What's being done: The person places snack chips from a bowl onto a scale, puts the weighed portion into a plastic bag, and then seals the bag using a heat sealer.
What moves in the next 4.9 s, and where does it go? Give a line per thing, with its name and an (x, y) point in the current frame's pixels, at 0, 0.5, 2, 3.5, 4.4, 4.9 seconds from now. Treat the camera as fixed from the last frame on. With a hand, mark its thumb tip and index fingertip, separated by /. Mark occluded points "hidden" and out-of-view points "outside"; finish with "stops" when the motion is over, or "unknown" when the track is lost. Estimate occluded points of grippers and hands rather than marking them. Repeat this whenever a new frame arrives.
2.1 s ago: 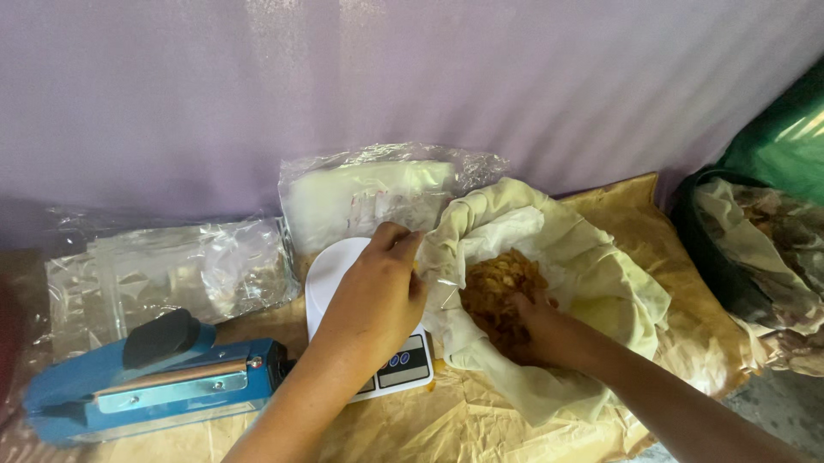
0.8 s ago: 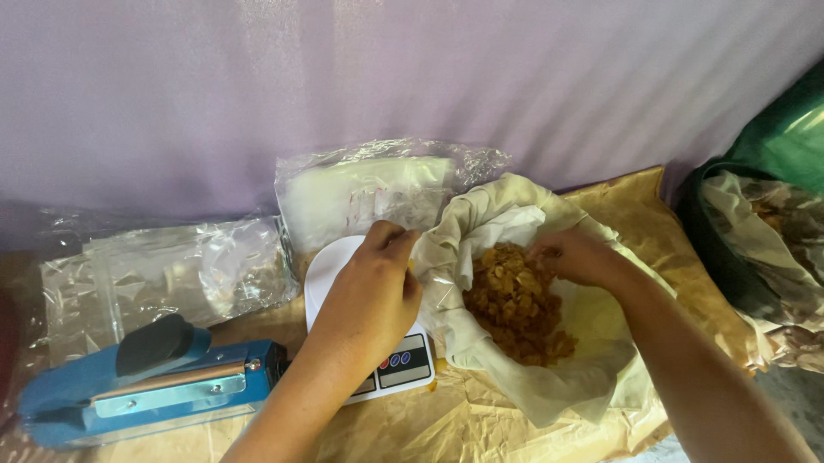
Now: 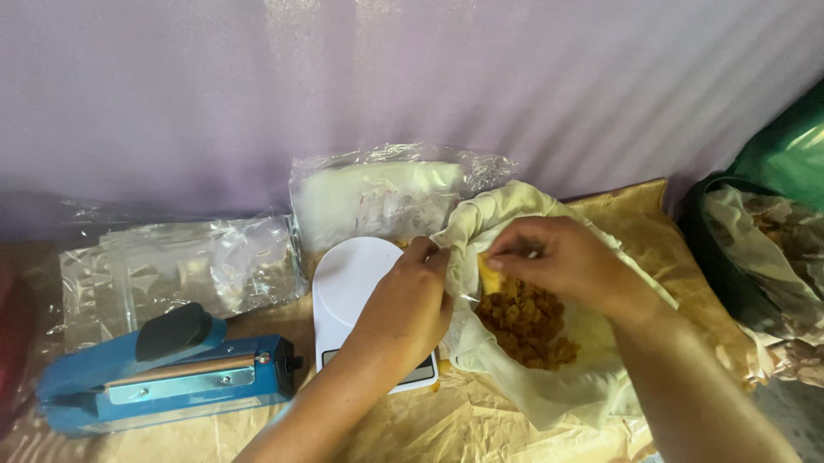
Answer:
small clear plastic bag: (458, 277) (443, 266) (449, 282) (418, 259) (431, 268) (444, 276)
yellow snack chip: (489, 274) (434, 269) hidden hidden hidden hidden
left hand: (438, 296)/(445, 260) (424, 286)/(432, 247) (431, 301)/(437, 262) (403, 267)/(410, 224) (416, 279)/(427, 236) (426, 291)/(434, 248)
right hand: (491, 265)/(489, 259) (539, 272)/(542, 268) (544, 289)/(540, 285) (524, 301)/(507, 280) (523, 299)/(524, 289) (522, 280)/(527, 271)

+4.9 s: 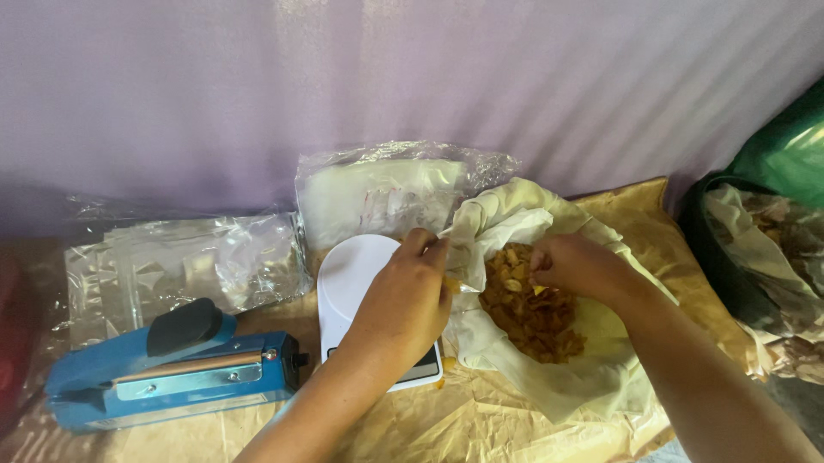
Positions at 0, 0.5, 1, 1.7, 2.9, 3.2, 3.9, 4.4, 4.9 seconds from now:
small clear plastic bag: (456, 275) (447, 275) (426, 270) (417, 254) (425, 267) (430, 272) (444, 281) (450, 285) (443, 278)
yellow snack chip: (538, 288) (446, 273) hidden hidden hidden hidden hidden hidden hidden
left hand: (438, 289)/(446, 247) (435, 283)/(445, 248) (409, 258)/(415, 225) (396, 247)/(398, 211) (409, 258)/(417, 219) (414, 266)/(423, 231) (433, 277)/(443, 239) (437, 284)/(444, 249) (428, 273)/(437, 239)
right hand: (531, 281)/(536, 272) (462, 286)/(456, 261) (440, 306)/(447, 281) (514, 310)/(499, 299) (537, 270)/(533, 267) (524, 279)/(525, 272) (508, 268)/(511, 257) (501, 251)/(499, 245) (508, 257)/(505, 253)

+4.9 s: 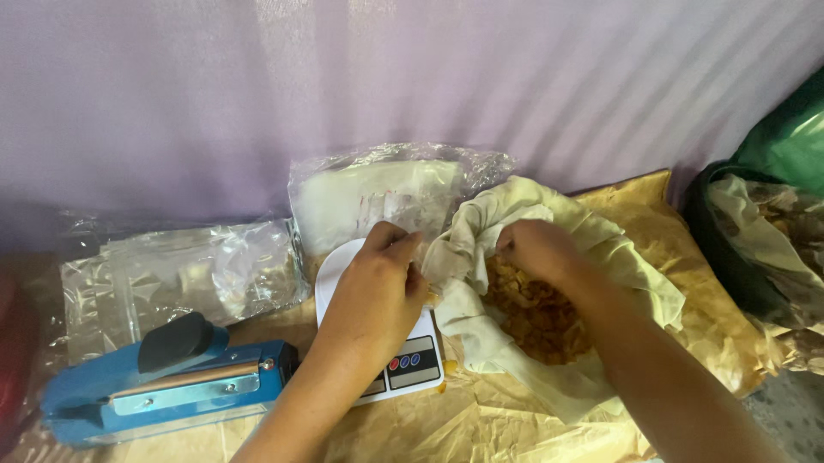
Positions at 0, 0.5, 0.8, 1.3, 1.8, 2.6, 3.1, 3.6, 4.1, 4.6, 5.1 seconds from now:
small clear plastic bag: (430, 279) (433, 281) (442, 285) (427, 271) (426, 277) (428, 280) (427, 278) (430, 280) (424, 272) stops
yellow snack chip: hidden (506, 253) (458, 262) hidden hidden hidden hidden hidden hidden hidden hidden
yellow snack chip: hidden hidden hidden hidden hidden hidden hidden (478, 253) (418, 263) stops
right hand: (502, 254)/(499, 249) (510, 245)/(511, 241) (460, 254)/(458, 244) (516, 295)/(517, 281) (537, 315)/(531, 306) (540, 305)/(530, 300) (532, 295)/(527, 289) (488, 258)/(500, 245) (423, 246)/(420, 234) (518, 336)/(518, 297) (551, 265)/(535, 249)

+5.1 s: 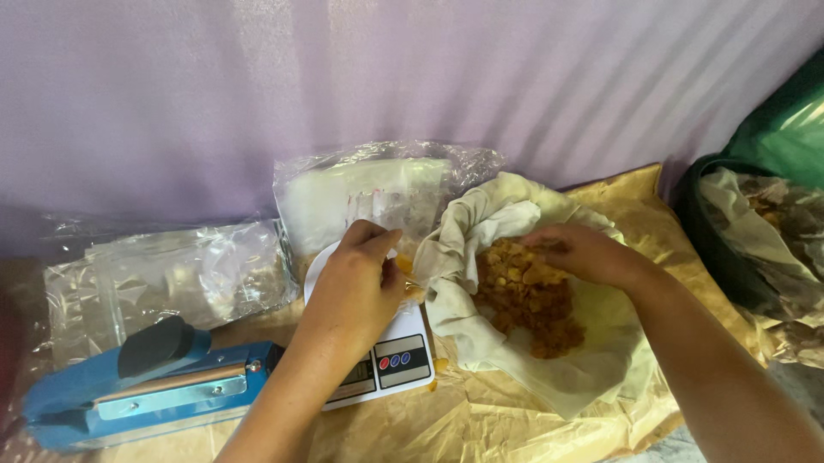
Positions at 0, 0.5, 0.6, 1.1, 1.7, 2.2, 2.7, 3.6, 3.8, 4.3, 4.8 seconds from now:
small clear plastic bag: (407, 270) (408, 270) (406, 270) (414, 273) (407, 265) (359, 251) (385, 259) (398, 278) (408, 275) stops
left hand: (390, 267)/(398, 237) (391, 269)/(398, 237) (391, 269)/(398, 238) (399, 274)/(405, 241) (366, 252)/(372, 232) (366, 229)/(361, 228) (376, 236)/(367, 236) (373, 258)/(386, 239) (385, 266)/(395, 242) stops
right hand: (542, 262)/(526, 246) (523, 273)/(522, 258) (515, 278)/(518, 261) (461, 252)/(464, 250) (431, 250)/(433, 245) (507, 279)/(523, 244) (543, 251)/(532, 240) (527, 284)/(524, 271) (503, 256)/(493, 243) (496, 225)/(492, 217) (532, 290)/(530, 285)

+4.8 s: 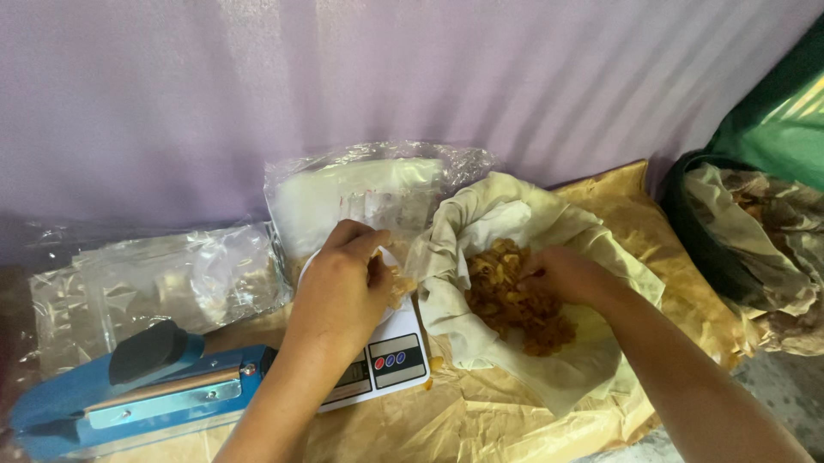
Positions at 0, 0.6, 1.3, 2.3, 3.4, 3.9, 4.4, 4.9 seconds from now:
small clear plastic bag: (399, 271) (407, 265) (391, 272) (393, 273) (393, 272) (390, 272) (377, 267) (388, 255)
yellow snack chip: hidden hidden hidden hidden hidden (469, 220) (365, 244) hidden
left hand: (379, 267)/(386, 238) (390, 269)/(395, 237) (371, 264)/(380, 234) (374, 265)/(380, 235) (373, 267)/(379, 234) (379, 272)/(378, 237) (357, 259)/(361, 226) (342, 261)/(345, 238)
right hand: (525, 287)/(523, 283) (419, 241)/(411, 216) (503, 298)/(492, 246) (507, 284)/(512, 277) (503, 269)/(502, 262) (479, 226)/(471, 215) (380, 254)/(381, 239) (379, 246)/(374, 234)

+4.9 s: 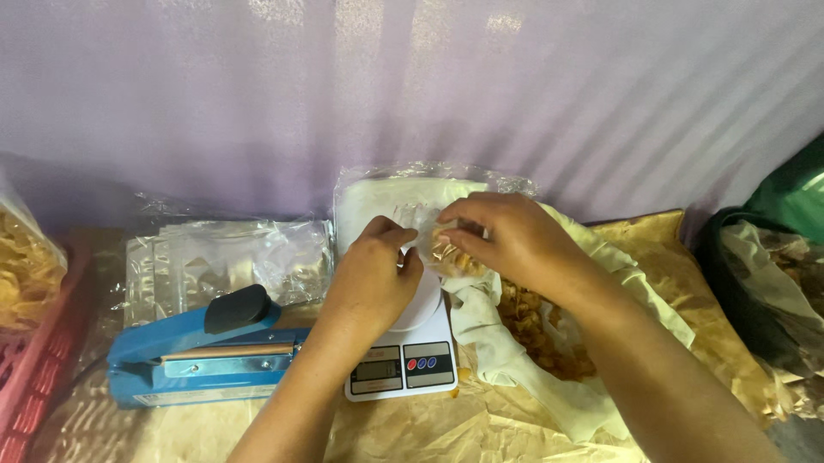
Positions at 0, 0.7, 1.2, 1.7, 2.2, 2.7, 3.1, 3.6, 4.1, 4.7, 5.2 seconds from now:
small clear plastic bag: (452, 253) (413, 247) (390, 287) (392, 284) (387, 283) (424, 309) (421, 299) (404, 293) (400, 303) (395, 302) (395, 298)
left hand: (412, 254)/(414, 235) (381, 258)/(379, 250) (372, 336)/(389, 324) (388, 305)/(401, 289) (358, 331)/(365, 305) (399, 307)/(389, 296) (411, 294)/(402, 277) (379, 267)/(372, 254) (384, 281)/(383, 282) (369, 278)/(373, 290) (370, 277)/(376, 283)
right hand: (447, 244)/(442, 234) (446, 259)/(437, 255) (487, 361)/(489, 308) (504, 337)/(504, 294) (426, 325)/(408, 299) (456, 298)/(462, 297) (448, 293)/(444, 265) (435, 267)/(421, 262) (420, 280)/(409, 277) (429, 274)/(419, 268) (412, 279)/(402, 273)

